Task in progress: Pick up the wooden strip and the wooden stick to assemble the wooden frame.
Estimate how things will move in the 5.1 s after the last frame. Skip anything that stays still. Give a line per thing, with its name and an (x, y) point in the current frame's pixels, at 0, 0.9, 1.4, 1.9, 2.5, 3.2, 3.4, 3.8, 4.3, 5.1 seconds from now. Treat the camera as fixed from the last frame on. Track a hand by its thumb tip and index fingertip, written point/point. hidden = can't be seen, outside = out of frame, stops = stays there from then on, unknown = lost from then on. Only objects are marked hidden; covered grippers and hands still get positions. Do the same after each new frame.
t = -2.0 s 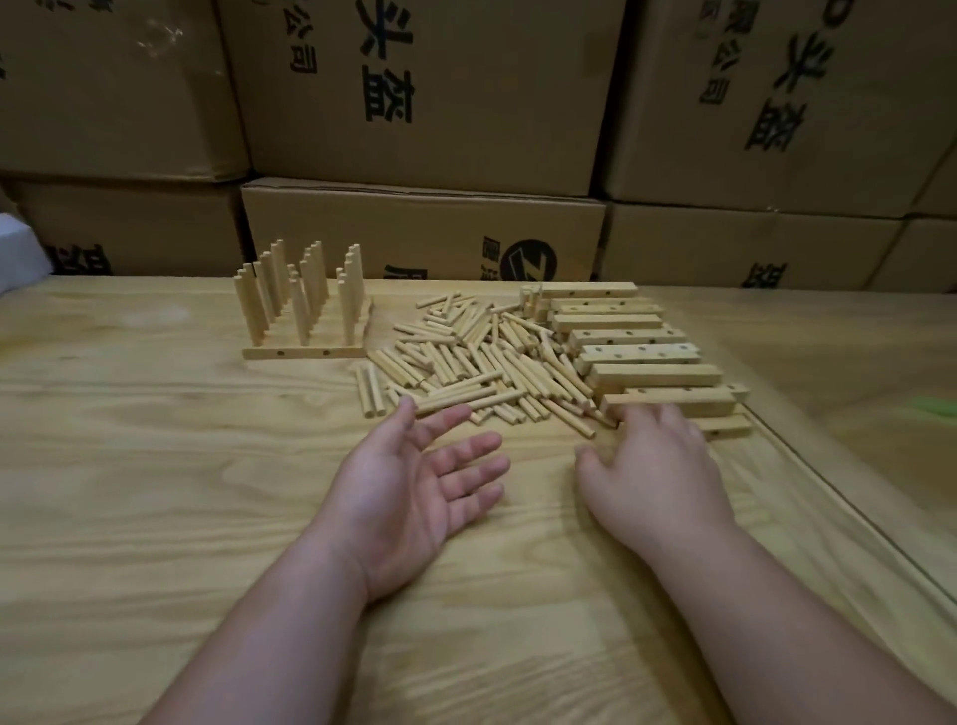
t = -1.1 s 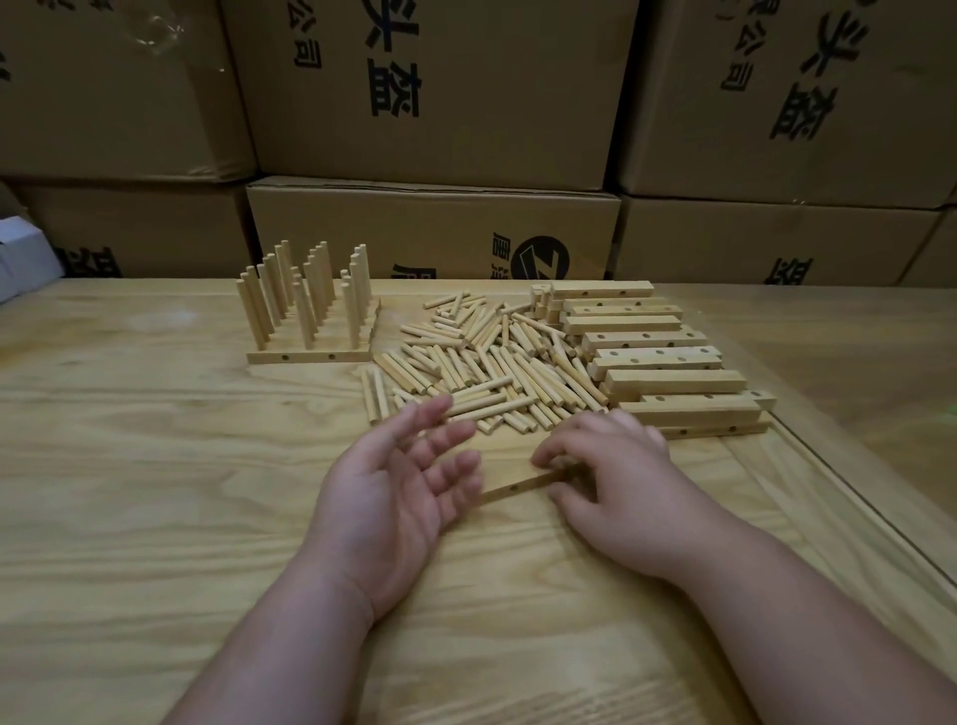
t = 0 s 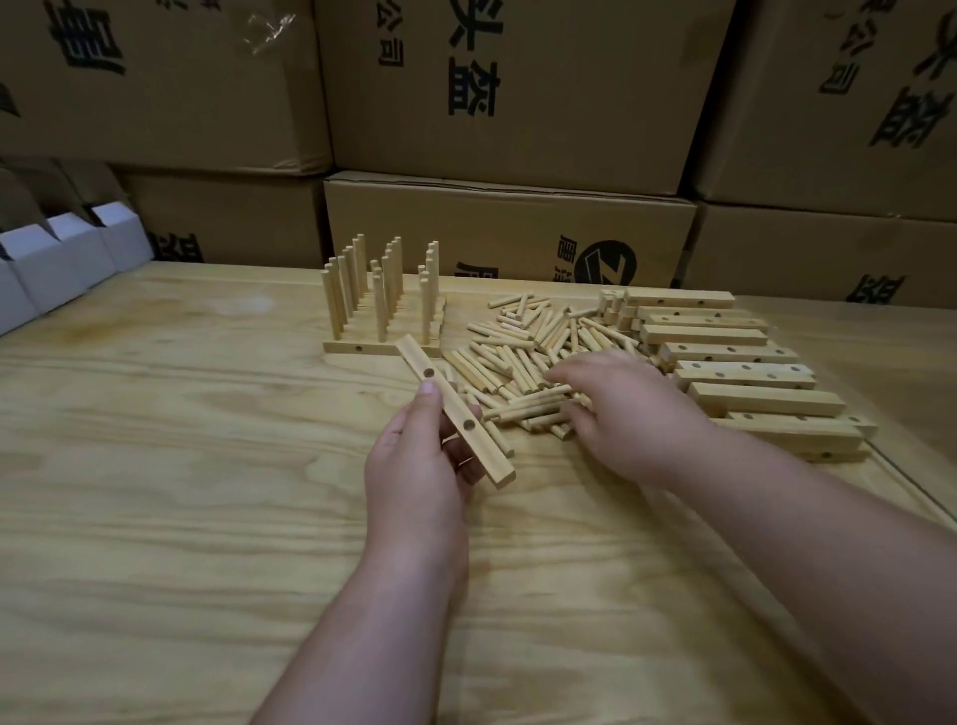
wooden strip with holes: (455, 410) (465, 416) (481, 419) (510, 438) (496, 460) (504, 475) (467, 486) (474, 509) (472, 500) (487, 496)
round wooden stick: hidden (572, 411) (574, 401) (628, 351) (581, 404) (575, 407) (561, 419) (552, 430) (556, 421) (567, 431)
left hand: (427, 380)/(469, 387) (441, 385)/(480, 389) (459, 386)/(493, 395) (498, 399)/(530, 416) (477, 395)/(526, 399) (495, 386)/(543, 398) (481, 390)/(507, 407) (467, 391)/(524, 428) (477, 395)/(522, 433) (506, 378)/(533, 431)
right hand: (560, 399)/(537, 363) (568, 411)/(557, 400) (573, 408)/(567, 385) (632, 361)/(614, 373) (589, 413)/(586, 415) (582, 414)/(579, 425) (567, 427)/(567, 435) (557, 432)/(556, 444) (563, 425)/(563, 438) (566, 431)/(568, 442)

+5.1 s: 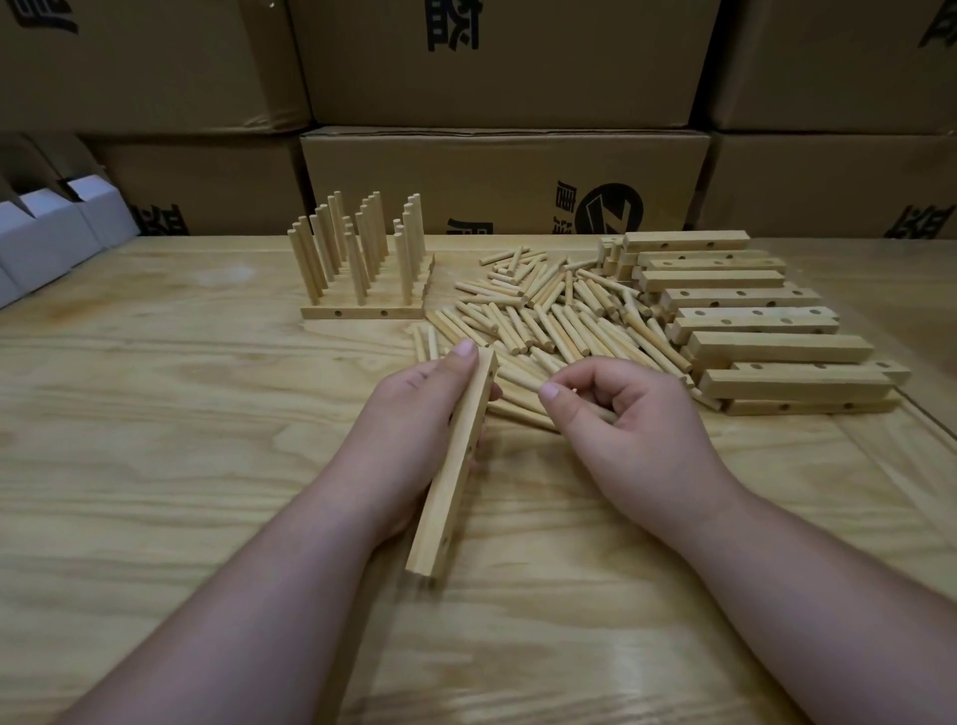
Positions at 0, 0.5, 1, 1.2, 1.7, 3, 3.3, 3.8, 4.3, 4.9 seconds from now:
wooden strip with holes: (453, 462) (457, 469) (464, 466) (472, 440) (442, 409) (436, 406) (440, 409) (445, 413) stops
round wooden stick: (541, 389) (534, 402) (544, 396) (563, 380) (490, 300) (488, 301) (499, 308) (517, 328) stops
left hand: (471, 333)/(505, 391) (490, 346)/(511, 399) (488, 339)/(522, 396) (487, 353)/(511, 397) (429, 339)/(482, 367) (420, 332)/(470, 356) (423, 332)/(471, 361) (443, 330)/(481, 370) (443, 327)/(482, 358) (441, 328)/(482, 356)
right hand: (541, 389)/(542, 401) (533, 399)/(531, 414) (537, 395)/(531, 409) (549, 375)/(555, 374) (539, 403)/(527, 411) (533, 400)/(520, 392) (537, 398)/(518, 393) (538, 398)/(519, 394) (529, 403)/(514, 396) (541, 377)/(523, 389)

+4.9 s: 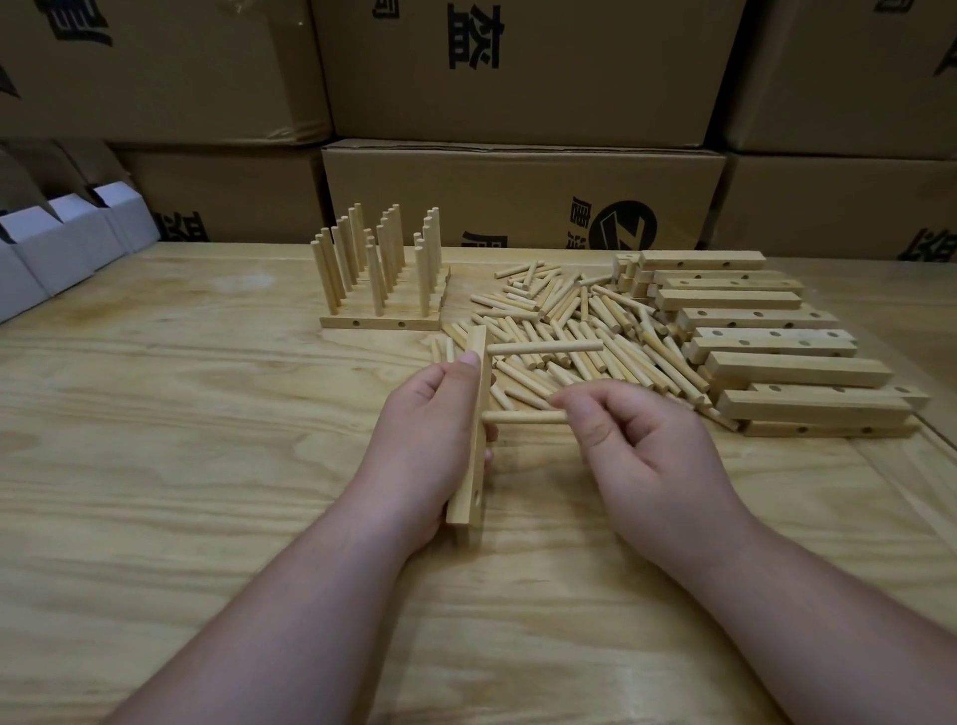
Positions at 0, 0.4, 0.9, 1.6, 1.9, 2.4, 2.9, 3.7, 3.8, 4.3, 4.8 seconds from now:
wooden strip with holes: (470, 426) (423, 398) (420, 398) (429, 400) (421, 397) (436, 402) (450, 405) (447, 406) (449, 407) (444, 403) (462, 398)
round wooden stick: (544, 347) (431, 288) (418, 287) (442, 290) (427, 288) (461, 296) (505, 312) (500, 317) (502, 316) (473, 300) (449, 286)
round wooden stick: (535, 417) (453, 339) (448, 338) (469, 346) (455, 340) (482, 354) (516, 382) (514, 386) (516, 388) (500, 364) (495, 321)
round wooden stick: hidden hidden (603, 405) (545, 379) (490, 446) (506, 449) (519, 467) (521, 464) (523, 465) (530, 434) (543, 372)
left hand: (465, 343)/(505, 372) (399, 344)/(440, 360) (378, 341)/(433, 358) (391, 336)/(445, 351) (383, 338)/(436, 351) (402, 333)/(453, 354) (429, 330)/(471, 366) (424, 335)/(463, 368) (427, 336)/(468, 371) (406, 340)/(452, 355) (415, 343)/(453, 349)
right hand: (566, 395)/(548, 407) (615, 390)/(606, 389) (617, 400)/(613, 407) (577, 399)/(569, 392) (533, 451)/(511, 440) (553, 439)/(524, 436) (529, 465)/(514, 457) (504, 500)/(509, 432) (506, 501)/(511, 438) (555, 425)/(573, 384) (569, 402)/(548, 399)

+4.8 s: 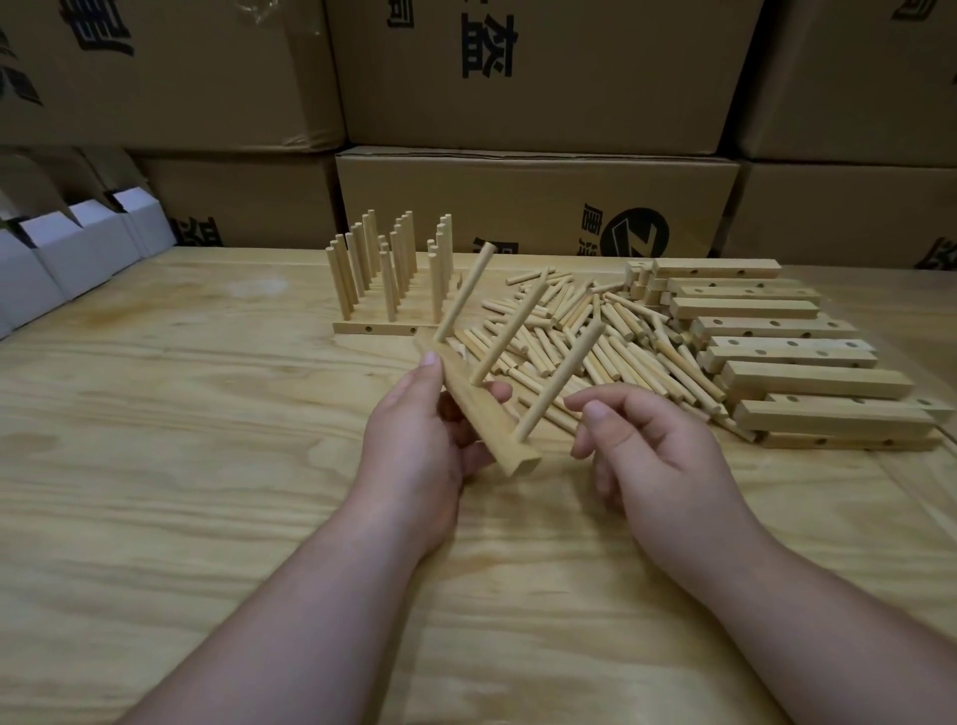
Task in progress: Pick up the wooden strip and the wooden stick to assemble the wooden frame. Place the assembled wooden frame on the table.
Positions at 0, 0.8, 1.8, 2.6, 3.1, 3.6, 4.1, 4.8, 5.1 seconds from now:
wooden strip with holes: (477, 405) (487, 443) hidden hidden hidden hidden (390, 337) stops
round wooden stick: (465, 293) (448, 383) hidden hidden hidden hidden (335, 294) stops
round wooden stick: (510, 329) (531, 371) hidden hidden hidden hidden (384, 295) stops
round wooden stick: (558, 380) (593, 359) hidden hidden hidden hidden (434, 296) stops
left hand: (430, 350)/(468, 356) (530, 411)/(580, 398) unknown
right hand: (585, 411)/(564, 408) (566, 431)/(545, 396) unknown

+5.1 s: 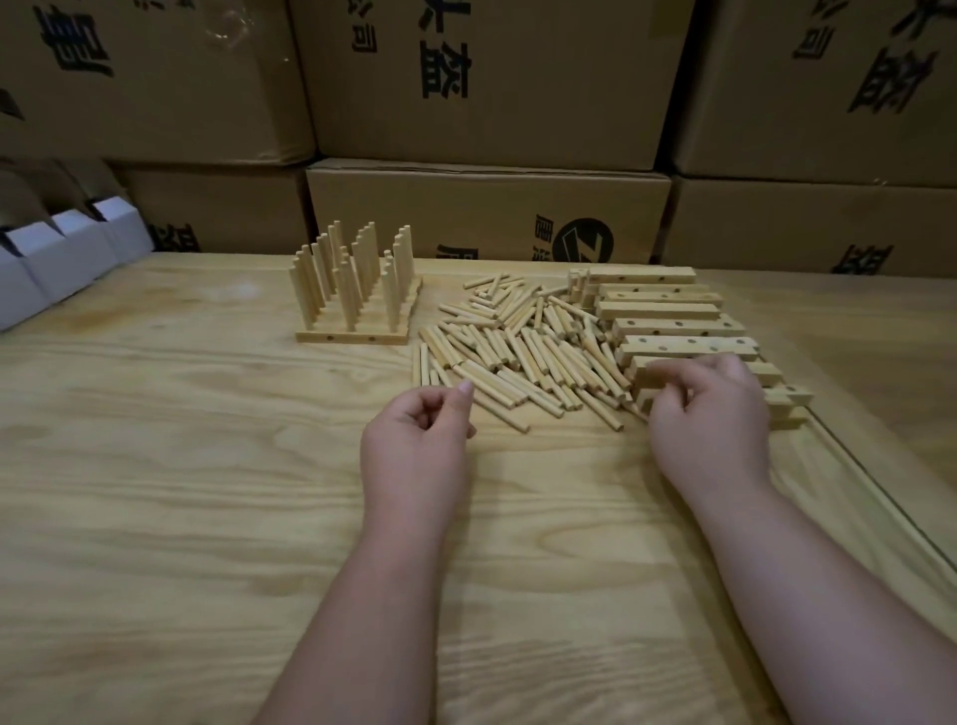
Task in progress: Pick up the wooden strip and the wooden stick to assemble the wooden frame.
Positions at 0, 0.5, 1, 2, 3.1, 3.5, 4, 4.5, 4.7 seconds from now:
wooden strip with holes: (718, 402) (704, 398) (571, 408) (427, 426) (469, 439) (469, 438) (469, 438) (482, 452) (480, 459)
round wooden stick: hidden hidden hidden (506, 429) (537, 391) (541, 386) (545, 385) (550, 383) (550, 391)
left hand: (465, 381)/(466, 407) (475, 373)/(495, 387) (557, 442)/(557, 394) (406, 383)/(437, 388) (467, 369)/(479, 366) (473, 367)/(484, 369) (470, 355)/(499, 364) (499, 371)/(507, 393) (497, 373)/(511, 385)
right hand: (671, 389)/(646, 362) (638, 401)/(629, 377) (546, 398)/(550, 369) (526, 442)/(524, 449) (554, 403)/(550, 397) (559, 397)/(554, 389) (563, 394)/(556, 386) (577, 385)/(565, 376) (559, 398)/(554, 383)

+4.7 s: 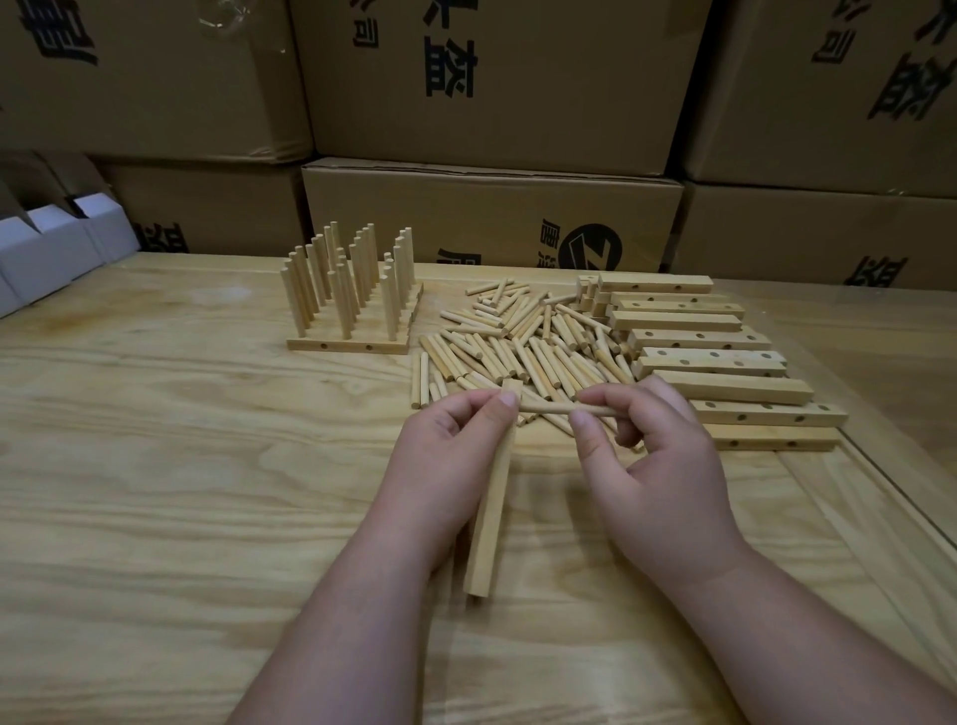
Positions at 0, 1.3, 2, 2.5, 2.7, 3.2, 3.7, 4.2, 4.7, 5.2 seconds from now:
wooden strip with holes: (493, 487) (491, 519) (495, 523) (493, 522) (498, 523) (496, 523) (492, 516) (504, 528) (501, 528) (514, 474)
round wooden stick: (570, 408) (565, 440) (572, 442) (574, 441) (575, 442) (576, 441) (579, 443) (583, 445) (583, 447) (606, 417)
left hand: (510, 388)/(525, 400) (494, 376)/(523, 440) (516, 382)/(527, 451) (515, 381)/(533, 445) (518, 381)/(536, 451) (509, 383)/(527, 452) (500, 378)/(529, 438) (527, 385)/(547, 446) (529, 389)/(544, 446) (518, 386)/(545, 425)
right hand: (580, 417)/(574, 399) (544, 441)/(541, 424) (542, 442)/(541, 436) (542, 440)/(542, 436) (543, 441)/(544, 435) (541, 439)/(546, 435) (559, 449)/(552, 439) (551, 445)/(551, 441) (547, 444)/(550, 449) (576, 416)/(616, 413)

